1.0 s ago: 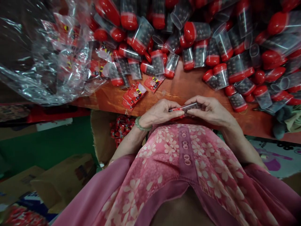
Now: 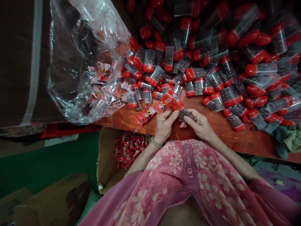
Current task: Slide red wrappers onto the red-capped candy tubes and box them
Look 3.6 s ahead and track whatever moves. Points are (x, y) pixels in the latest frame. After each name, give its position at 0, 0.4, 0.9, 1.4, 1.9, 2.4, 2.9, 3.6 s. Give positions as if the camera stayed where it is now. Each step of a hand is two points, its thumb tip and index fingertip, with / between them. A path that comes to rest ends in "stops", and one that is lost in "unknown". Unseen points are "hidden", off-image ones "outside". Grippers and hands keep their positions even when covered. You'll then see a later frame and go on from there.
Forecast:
red-capped candy tube: (184, 113) (179, 113) (176, 112) (177, 110) (178, 111) (176, 108) (176, 106) (172, 115)
red printed wrapper: (170, 104) (166, 101) (165, 99) (164, 99) (166, 99) (164, 98) (167, 96) (164, 110)
right hand: (184, 118)/(180, 114) (178, 118)/(176, 114) (178, 118)/(177, 112) (177, 116)/(177, 112) (176, 117)/(176, 113) (177, 115)/(175, 107) (178, 113)/(176, 110) (174, 125)/(174, 113)

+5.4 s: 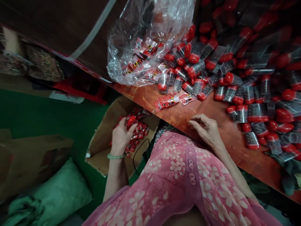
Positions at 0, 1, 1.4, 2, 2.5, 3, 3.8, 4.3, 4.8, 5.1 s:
red-capped candy tube: hidden hidden (199, 86) (207, 92) (209, 105) (204, 113) (210, 113) (208, 119) (208, 122) (217, 110)
red printed wrapper: (168, 100) (175, 96) (173, 98) (174, 97) (176, 101) (186, 112) hidden hidden hidden (213, 128)
left hand: (139, 126)/(132, 116) (171, 103)/(175, 99) (172, 99)/(173, 101) (169, 101)/(173, 99) (178, 102)/(176, 104) (192, 116)/(188, 116) (205, 124)/(211, 124) (203, 129)/(211, 128) (207, 142)/(201, 142) (208, 131)/(208, 131)
right hand: (189, 123)/(189, 122) (176, 104)/(175, 105) (185, 92)/(197, 80) (211, 89)/(207, 86) (212, 107)/(209, 102) (209, 117)/(206, 111) (213, 112)/(207, 112) (206, 120)/(202, 121) (208, 120)/(204, 119) (222, 109)/(216, 108)

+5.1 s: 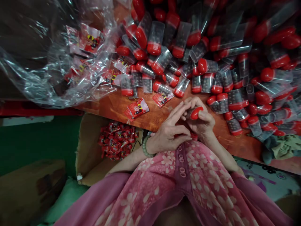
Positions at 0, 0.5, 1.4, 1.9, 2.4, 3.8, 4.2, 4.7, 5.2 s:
red-capped candy tube: (195, 114) (188, 114) (193, 116) (197, 114) (194, 125) (190, 125) (190, 121) (188, 124) (187, 123)
red printed wrapper: (193, 136) hidden hidden (186, 118) (181, 129) (175, 132) (176, 130) (174, 130) (176, 126)
left hand: (190, 136)/(190, 135) (185, 119)/(188, 119) (187, 118)/(192, 116) (185, 121)/(184, 122) (185, 132)/(181, 130) (187, 131)/(179, 135) (187, 126)/(184, 132) (186, 127)/(185, 126) (180, 119)/(182, 117)
right hand: (199, 114)/(194, 110) (186, 111)/(181, 104) (186, 115)/(185, 109) (210, 106)/(192, 113) (192, 127)/(191, 120) (181, 134)/(182, 130) (181, 124)/(183, 123) (181, 128)/(180, 124) (184, 124)/(185, 121)

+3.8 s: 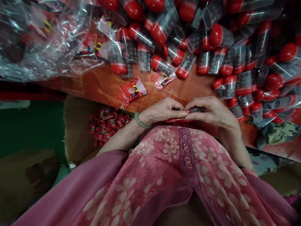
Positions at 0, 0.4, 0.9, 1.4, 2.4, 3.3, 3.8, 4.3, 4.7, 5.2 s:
red-capped candy tube: (194, 110) (194, 106) (191, 109) (189, 109) (182, 94) (179, 93) (180, 98) (187, 103) (194, 112) (194, 108)
red printed wrapper: (177, 118) (178, 115) (175, 116) (177, 112) (169, 82) (165, 76) (171, 81) (181, 84) (191, 97) (189, 94)
left hand: (191, 117)/(180, 121) (192, 111)/(186, 118) (190, 112)/(186, 112) (183, 103)/(183, 102) (173, 84)/(178, 93) (176, 83)/(175, 88) (181, 92)/(181, 91) (190, 96)/(188, 92) (200, 108)/(196, 105) (199, 109)/(197, 105)
right hand: (184, 120)/(184, 115) (184, 109)/(185, 108) (184, 113)/(181, 109) (188, 109)/(186, 107) (181, 89)/(181, 87) (177, 96)/(178, 87) (177, 104)/(179, 97) (184, 110)/(186, 102) (191, 118)/(192, 112) (191, 117)/(190, 111)

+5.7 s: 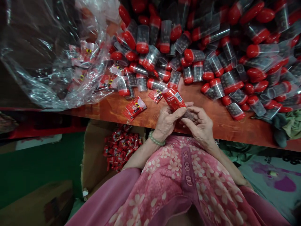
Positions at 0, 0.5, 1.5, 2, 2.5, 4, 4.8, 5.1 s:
red-capped candy tube: (185, 111) (182, 111) (174, 113) (170, 116) (109, 141) hidden hidden hidden
red printed wrapper: (174, 100) (172, 100) (167, 105) (166, 109) (105, 138) hidden hidden hidden
red printed wrapper: hidden hidden (154, 96) (154, 96) (154, 96) (157, 95) (162, 103) (160, 104)
left hand: (186, 108)/(189, 108) (176, 106)/(189, 106) (171, 107)/(179, 110) (171, 114)/(178, 115) (116, 139)/(119, 141) (158, 107)/(163, 100) (165, 112)/(165, 108) (164, 111)/(166, 114)
right hand: (180, 119)/(186, 112) (182, 119)/(188, 113) (177, 128)/(181, 110) (174, 122)/(174, 114) (156, 119)/(151, 112) (168, 103)/(160, 97) (171, 110)/(170, 112) (160, 91)/(156, 86)

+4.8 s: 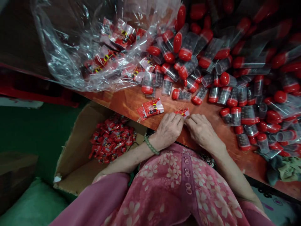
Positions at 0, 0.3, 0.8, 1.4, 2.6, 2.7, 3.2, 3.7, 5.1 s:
red-capped candy tube: (181, 95) (180, 95) (218, 100) (204, 126) (201, 136) (203, 135) (219, 138) (207, 146) (201, 137)
red printed wrapper: (182, 114) (180, 114) (185, 116) (189, 125) (186, 137) (186, 140) (199, 140) (197, 144) (192, 135)
left hand: (182, 123)/(181, 117) (182, 122)/(180, 124) (184, 122)/(181, 124) (191, 129)/(189, 127) (187, 137)/(185, 140) (188, 137)/(184, 139) (195, 141)/(191, 140) (196, 144)/(192, 144) (194, 139)/(188, 141)
right hand: (187, 122)/(185, 123) (183, 101)/(180, 94) (203, 104)/(205, 95) (190, 127)/(194, 130) (192, 136)/(192, 140) (194, 135)/(190, 136) (207, 141)/(206, 132) (201, 150)/(195, 143) (203, 140)/(199, 138)

